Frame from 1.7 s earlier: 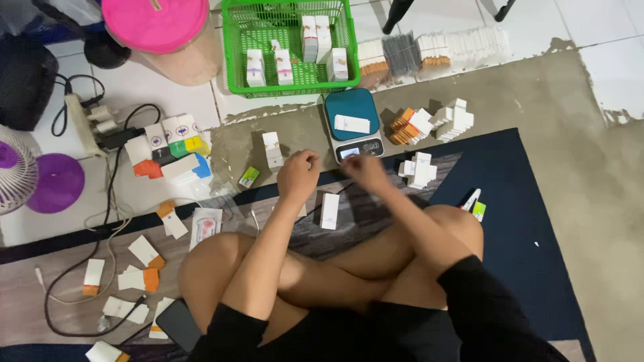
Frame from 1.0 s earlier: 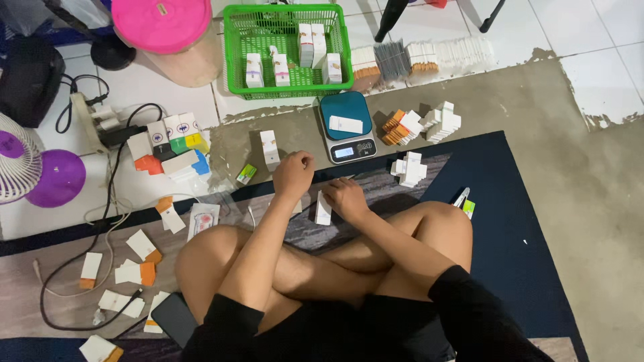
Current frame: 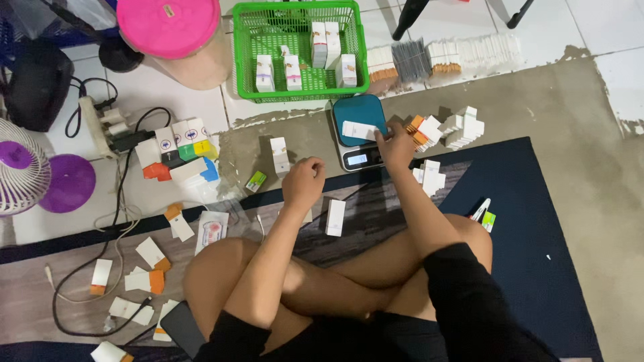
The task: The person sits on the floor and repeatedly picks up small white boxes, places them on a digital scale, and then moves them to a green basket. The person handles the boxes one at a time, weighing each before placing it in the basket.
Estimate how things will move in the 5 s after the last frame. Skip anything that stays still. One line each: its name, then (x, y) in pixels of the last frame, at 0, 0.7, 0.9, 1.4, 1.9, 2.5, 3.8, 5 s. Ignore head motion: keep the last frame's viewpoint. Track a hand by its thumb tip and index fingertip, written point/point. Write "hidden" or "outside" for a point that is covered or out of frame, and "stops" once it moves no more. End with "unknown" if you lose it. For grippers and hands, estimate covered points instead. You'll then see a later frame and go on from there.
flat white box: (336, 216) (335, 216) (335, 216) (335, 217) (335, 216) (341, 206) (361, 129) (361, 129)
left hand: (321, 166)/(323, 165) (320, 168)/(322, 167) (321, 167)/(322, 168) (321, 168)/(323, 169) (321, 169)/(323, 170) (322, 168)/(323, 168) (330, 181)/(328, 180) (329, 171)/(320, 189)
right hand: (380, 132)/(387, 126) (338, 206)/(333, 196) (337, 207)/(333, 196) (338, 207)/(336, 198) (338, 206)/(338, 199) (348, 199)/(348, 193) (382, 134)/(388, 121) (339, 207)/(340, 197)

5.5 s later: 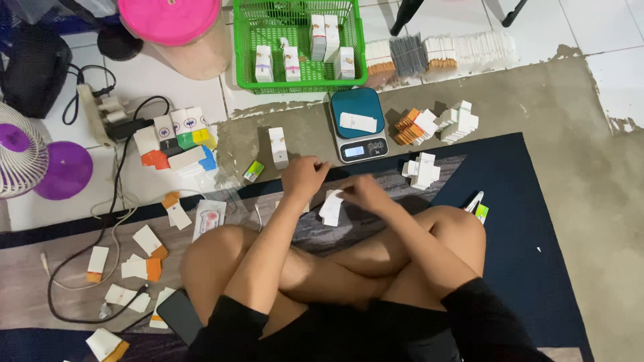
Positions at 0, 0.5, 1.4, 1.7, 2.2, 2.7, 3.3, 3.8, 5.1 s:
bundle of flat white boxes: (358, 123) (358, 123) (358, 123) (358, 123) (353, 121) (333, 155) (323, 183) (324, 183) (333, 174)
flat white box: (331, 204) (363, 117) (359, 121) (359, 121) hidden hidden hidden hidden hidden
left hand: (327, 161)/(319, 179) (328, 160)/(322, 174) (329, 173)/(326, 173) (327, 171)/(325, 174) (327, 169)/(324, 170) (326, 172)/(317, 153) (308, 186)/(308, 183) (313, 187)/(312, 182) (335, 169)/(322, 180)
right hand: (339, 197)/(339, 192) (374, 119)/(379, 117) (343, 190)/(342, 183) (334, 197)/(337, 186) (350, 147)/(358, 113) (344, 162)/(339, 155) (337, 184)/(334, 179) (336, 185)/(333, 180) (347, 172)/(346, 172)

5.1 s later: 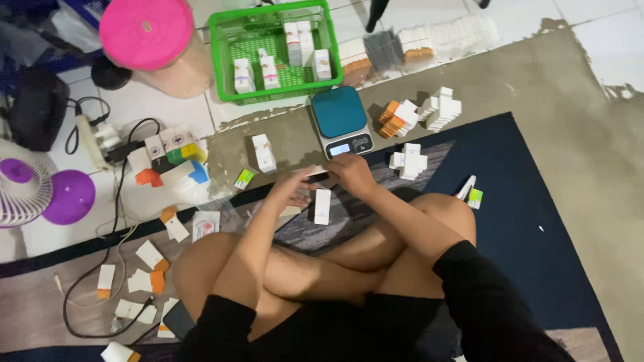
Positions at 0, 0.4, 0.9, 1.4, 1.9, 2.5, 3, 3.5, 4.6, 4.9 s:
bundle of flat white boxes: (318, 173) (327, 172) (399, 155) (410, 159) stops
flat white box: (322, 206) (322, 206) (322, 206) (322, 206) (322, 206) (320, 207) (320, 207) (327, 187) (336, 119) (336, 119)
left hand: (315, 167)/(308, 180) (322, 170)/(318, 169) (322, 166)/(313, 156) (320, 168)/(312, 158) (308, 171)/(306, 170) stops
right hand: (330, 169)/(329, 169) (342, 168)/(343, 165) (414, 152)/(415, 148) (427, 157)/(429, 154) (358, 175)/(354, 170) (323, 199)/(323, 192) (324, 198)/(324, 191) (337, 178)/(336, 174) (318, 201)/(314, 189) (320, 202)/(318, 190)

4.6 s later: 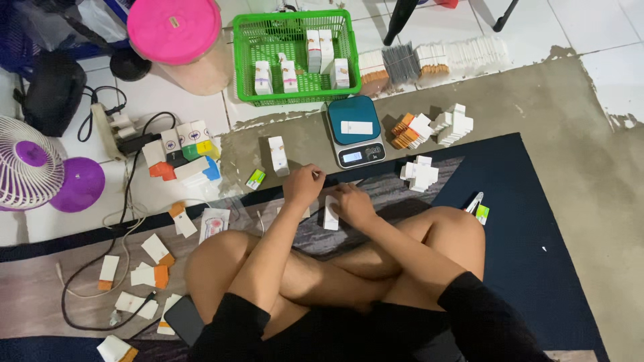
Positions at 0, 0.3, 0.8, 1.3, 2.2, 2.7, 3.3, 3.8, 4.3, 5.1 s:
flat white box: (331, 212) (331, 212) (331, 212) (338, 188) (356, 128) (356, 128) (356, 128) (356, 128) hidden hidden
flat white box: hidden hidden hidden (331, 213) (331, 213) (332, 210) (339, 207) (343, 204) (356, 127) (357, 128)
left hand: (320, 174)/(319, 173) (321, 174)/(319, 174) (321, 174)/(319, 174) (321, 174)/(320, 174) (320, 171)/(320, 173) (320, 174)/(319, 177) (322, 175)/(318, 178) (330, 196)/(330, 192) (331, 193)/(331, 189) (326, 211)/(321, 215)
right hand: (331, 207)/(328, 195) (332, 207)/(331, 195) (333, 207)/(332, 197) (346, 185)/(346, 179) (332, 198)/(335, 192) (331, 205)/(336, 195) (342, 198)/(343, 192) (346, 192)/(344, 189) (369, 130)/(375, 125) (331, 204)/(336, 197)

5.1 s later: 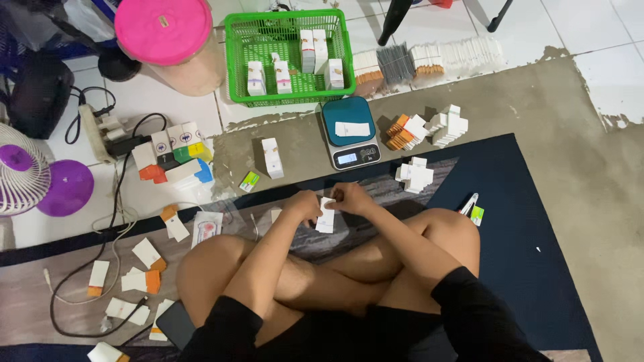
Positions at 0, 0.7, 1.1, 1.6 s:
flat white box: (326, 214) (328, 215) (329, 214) (357, 131)
right hand: (326, 207)/(331, 199) (331, 202)/(334, 200) (333, 199)/(333, 197) (369, 129)/(371, 130)

